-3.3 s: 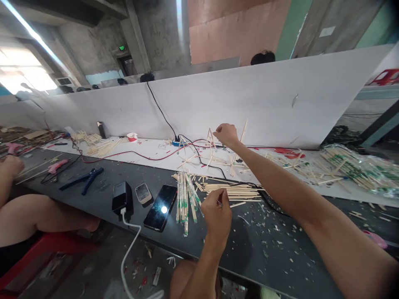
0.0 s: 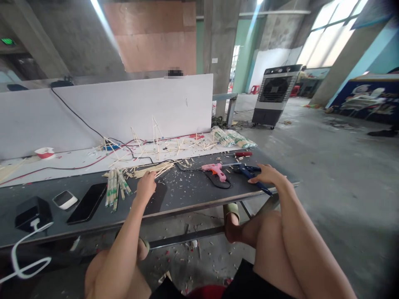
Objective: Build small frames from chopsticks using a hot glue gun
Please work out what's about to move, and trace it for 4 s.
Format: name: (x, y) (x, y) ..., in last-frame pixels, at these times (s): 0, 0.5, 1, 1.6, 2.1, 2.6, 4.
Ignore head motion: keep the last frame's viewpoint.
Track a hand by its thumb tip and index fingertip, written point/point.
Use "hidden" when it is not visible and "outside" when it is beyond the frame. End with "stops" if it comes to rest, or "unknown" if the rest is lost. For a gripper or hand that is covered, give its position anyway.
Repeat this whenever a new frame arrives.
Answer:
blue cutting pliers: (263, 173) (272, 176) (243, 162) (191, 171) (184, 167) (195, 168) (198, 174)
wooden chopstick: hidden hidden (171, 172) (161, 163) (169, 163) (180, 171) (174, 170)
left hand: (152, 178)/(157, 175) (156, 179)/(161, 175) (162, 176)/(167, 175) (165, 165)/(165, 164) (169, 161)/(172, 162) (180, 168)/(180, 167) (166, 167)/(167, 169)

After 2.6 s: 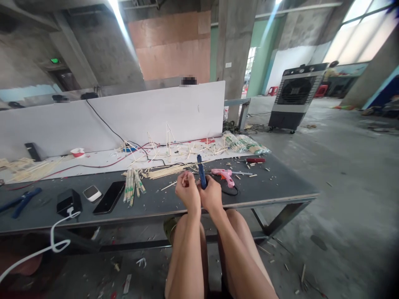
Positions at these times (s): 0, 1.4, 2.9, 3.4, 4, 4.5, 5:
blue cutting pliers: (202, 173) (204, 179) (199, 182) (203, 180) (209, 181) (234, 183) (206, 181)
left hand: (189, 171)/(189, 171) (177, 170)/(177, 172) (178, 171)/(177, 173) (178, 171)/(178, 172) (177, 171)/(177, 172) (180, 172)/(177, 169) (181, 172)/(178, 172)
right hand: (200, 183)/(199, 184) (201, 187)/(202, 189) (199, 188)/(200, 190) (195, 187)/(200, 192) (200, 181)/(204, 190) (220, 177)/(222, 177) (195, 187)/(195, 188)

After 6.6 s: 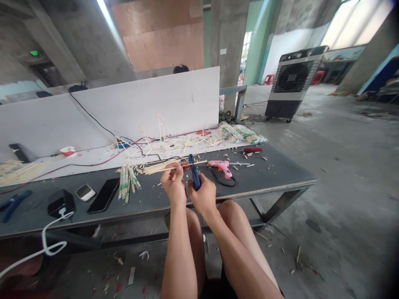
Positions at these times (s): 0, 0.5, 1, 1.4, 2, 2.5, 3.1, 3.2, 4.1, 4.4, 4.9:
blue cutting pliers: (195, 173) (195, 172) (190, 173) (190, 173) (192, 173) (200, 175) (198, 179) stops
wooden chopstick: (185, 165) (185, 166) (179, 167) (179, 168) (181, 167) (185, 169) (183, 177) (184, 177) (185, 178) (185, 177) (181, 177)
left hand: (182, 165)/(180, 166) (182, 165)/(179, 166) (176, 165)/(175, 167) (174, 165)/(174, 166) (174, 164)/(170, 165) (189, 169)/(192, 168) (187, 176)/(190, 177) (188, 176)/(190, 178) (187, 176)/(190, 179) stops
right hand: (191, 180)/(192, 183) (191, 180)/(193, 185) (188, 182)/(189, 185) (187, 183)/(187, 186) (189, 182)/(190, 186) (198, 182)/(199, 185) (198, 188)/(199, 191) stops

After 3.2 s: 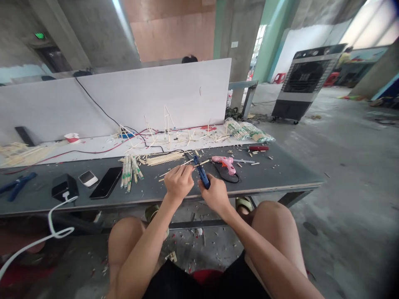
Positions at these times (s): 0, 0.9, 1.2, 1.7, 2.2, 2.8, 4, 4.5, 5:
left hand: (192, 168)/(194, 171) (191, 168)/(194, 171) (190, 167)/(192, 171) (189, 166)/(191, 171) (189, 165)/(189, 170) (188, 165)/(188, 172) (188, 165)/(188, 168) (186, 166)/(187, 170) (185, 166)/(185, 172)

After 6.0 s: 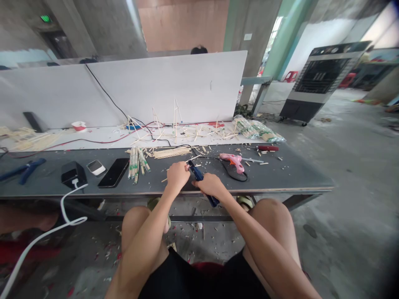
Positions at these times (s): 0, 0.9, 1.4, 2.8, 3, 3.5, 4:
blue cutting pliers: (199, 176) (219, 162) (202, 155) (196, 156) (203, 151) (209, 161) (208, 151)
wooden chopstick: (183, 168) (184, 162) (185, 163) hidden hidden (187, 173) (193, 163)
left hand: (185, 166)/(186, 171) (179, 170)/(182, 163) (177, 166)/(179, 159) (93, 254)/(96, 258) (126, 243)/(125, 241) (189, 162)/(188, 163) (200, 155)/(198, 156)
right hand: (194, 182)/(200, 188) (216, 172)/(218, 173) (202, 166)/(203, 163) (198, 169)/(199, 165) (201, 167)/(201, 169) (196, 167)/(201, 164) (196, 158)/(201, 155)

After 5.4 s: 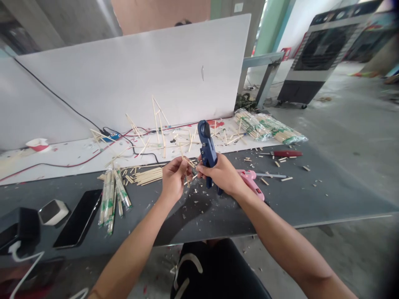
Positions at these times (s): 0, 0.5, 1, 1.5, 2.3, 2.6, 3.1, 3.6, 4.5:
blue cutting pliers: (208, 152) (206, 146) (218, 147) (207, 152) (235, 136) (211, 145) (203, 149) (205, 149) (201, 148)
wooden chopstick: (191, 164) (193, 164) (199, 167) (196, 183) (214, 159) (201, 181) (197, 185) (203, 180) (192, 166)
left hand: (189, 160)/(190, 165) (193, 162)/(193, 164) (179, 157)/(177, 158) (200, 170)/(197, 178) (168, 160)/(171, 158) (184, 161)/(187, 154) (199, 172)/(197, 167) (192, 163)/(194, 167) (193, 165)/(190, 161)
right hand: (197, 166)/(199, 160) (196, 166)/(199, 158) (202, 155)/(207, 151) (195, 165)/(197, 158) (217, 144)/(220, 140) (198, 160)/(201, 153) (193, 166)/(195, 159) stops

